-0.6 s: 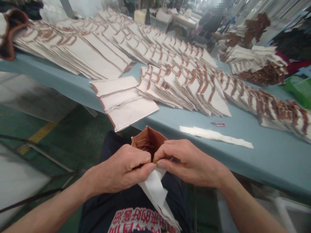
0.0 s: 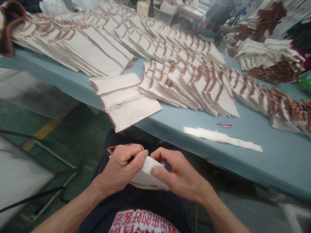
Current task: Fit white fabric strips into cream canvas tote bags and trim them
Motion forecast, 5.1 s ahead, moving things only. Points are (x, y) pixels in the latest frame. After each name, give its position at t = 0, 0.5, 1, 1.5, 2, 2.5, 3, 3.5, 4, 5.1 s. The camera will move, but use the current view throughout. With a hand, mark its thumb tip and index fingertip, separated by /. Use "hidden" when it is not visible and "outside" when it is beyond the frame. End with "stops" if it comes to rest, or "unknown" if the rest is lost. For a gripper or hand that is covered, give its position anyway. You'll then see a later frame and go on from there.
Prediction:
cream canvas bag with brown lining: (145, 172) (136, 167) (149, 168) (150, 178) (154, 184) (165, 182) (163, 172) (162, 179) (162, 183) (158, 176)
left hand: (147, 152)/(133, 168) (156, 177)/(147, 199) (177, 190)/(167, 207) (167, 175)/(141, 172) (132, 146)/(135, 161) (155, 168)/(160, 170) (162, 155)/(163, 158) (158, 160)/(161, 162) (155, 161)/(161, 165) (157, 154)/(160, 161)
right hand: (150, 165)/(153, 166) (177, 171)/(181, 187) (183, 169)/(160, 168) (148, 156)/(163, 173) (164, 164)/(175, 178) (185, 147)/(186, 157) (159, 161)/(176, 160) (166, 158)/(175, 162) (171, 158)/(170, 164) (167, 156)/(166, 160)

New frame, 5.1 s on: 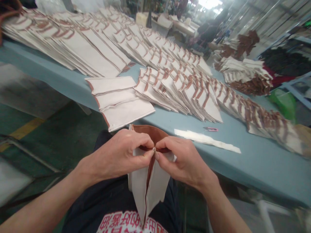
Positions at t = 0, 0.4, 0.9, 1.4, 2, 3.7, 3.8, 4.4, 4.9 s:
cream canvas bag with brown lining: (149, 170) (146, 171) (141, 172) (141, 171) (141, 172) (143, 166) (142, 167) (141, 179) (139, 182)
left hand: (149, 150)/(151, 156) (146, 151)/(149, 159) (145, 152)/(147, 160) (145, 153)/(146, 161) (144, 151)/(144, 162) unknown
right hand: (157, 152)/(157, 156) (156, 151)/(154, 156) (152, 152)/(155, 159) (152, 153)/(155, 159) (156, 155)/(156, 162) (156, 162)/(151, 171) (155, 161)/(150, 172) (148, 168)/(152, 174) (144, 172)/(151, 177)

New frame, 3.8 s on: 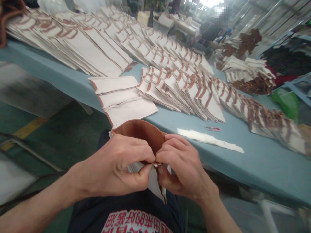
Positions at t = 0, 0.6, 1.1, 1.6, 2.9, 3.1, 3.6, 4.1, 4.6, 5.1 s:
cream canvas bag with brown lining: (149, 166) (148, 178) (146, 180) (147, 185) (158, 180) (159, 179) (154, 179) stops
left hand: (146, 159)/(144, 172) (143, 163)/(145, 172) (146, 166)/(140, 179) (153, 160)/(141, 171) (154, 166)/(148, 171) (153, 162)/(151, 169) (154, 163)/(147, 172) (157, 161)/(150, 170) (157, 189)/(155, 199) (153, 174)/(148, 183)
right hand: (161, 160)/(157, 170) (155, 167)/(158, 173) (151, 171)/(158, 176) (147, 169)/(160, 172) (163, 164)/(165, 169) (163, 161)/(164, 167) (160, 161)/(157, 169) (164, 157)/(165, 170) (179, 145)/(174, 150) (162, 173)/(159, 180)

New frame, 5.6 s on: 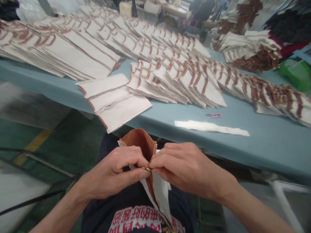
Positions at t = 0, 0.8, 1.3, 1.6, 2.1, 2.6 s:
cream canvas bag with brown lining: (151, 176) (149, 176) (145, 173) (142, 171) (141, 171) (138, 165)
left hand: (148, 169)/(143, 179) (147, 170)/(141, 177) (141, 160)/(136, 168) (138, 153)/(132, 164) (137, 158)/(138, 165) (134, 148)/(139, 154)
right hand: (153, 165)/(155, 173) (157, 160)/(155, 170) (151, 154)/(147, 155) (145, 159)/(148, 159) (142, 160)/(147, 161) (140, 151)/(147, 153)

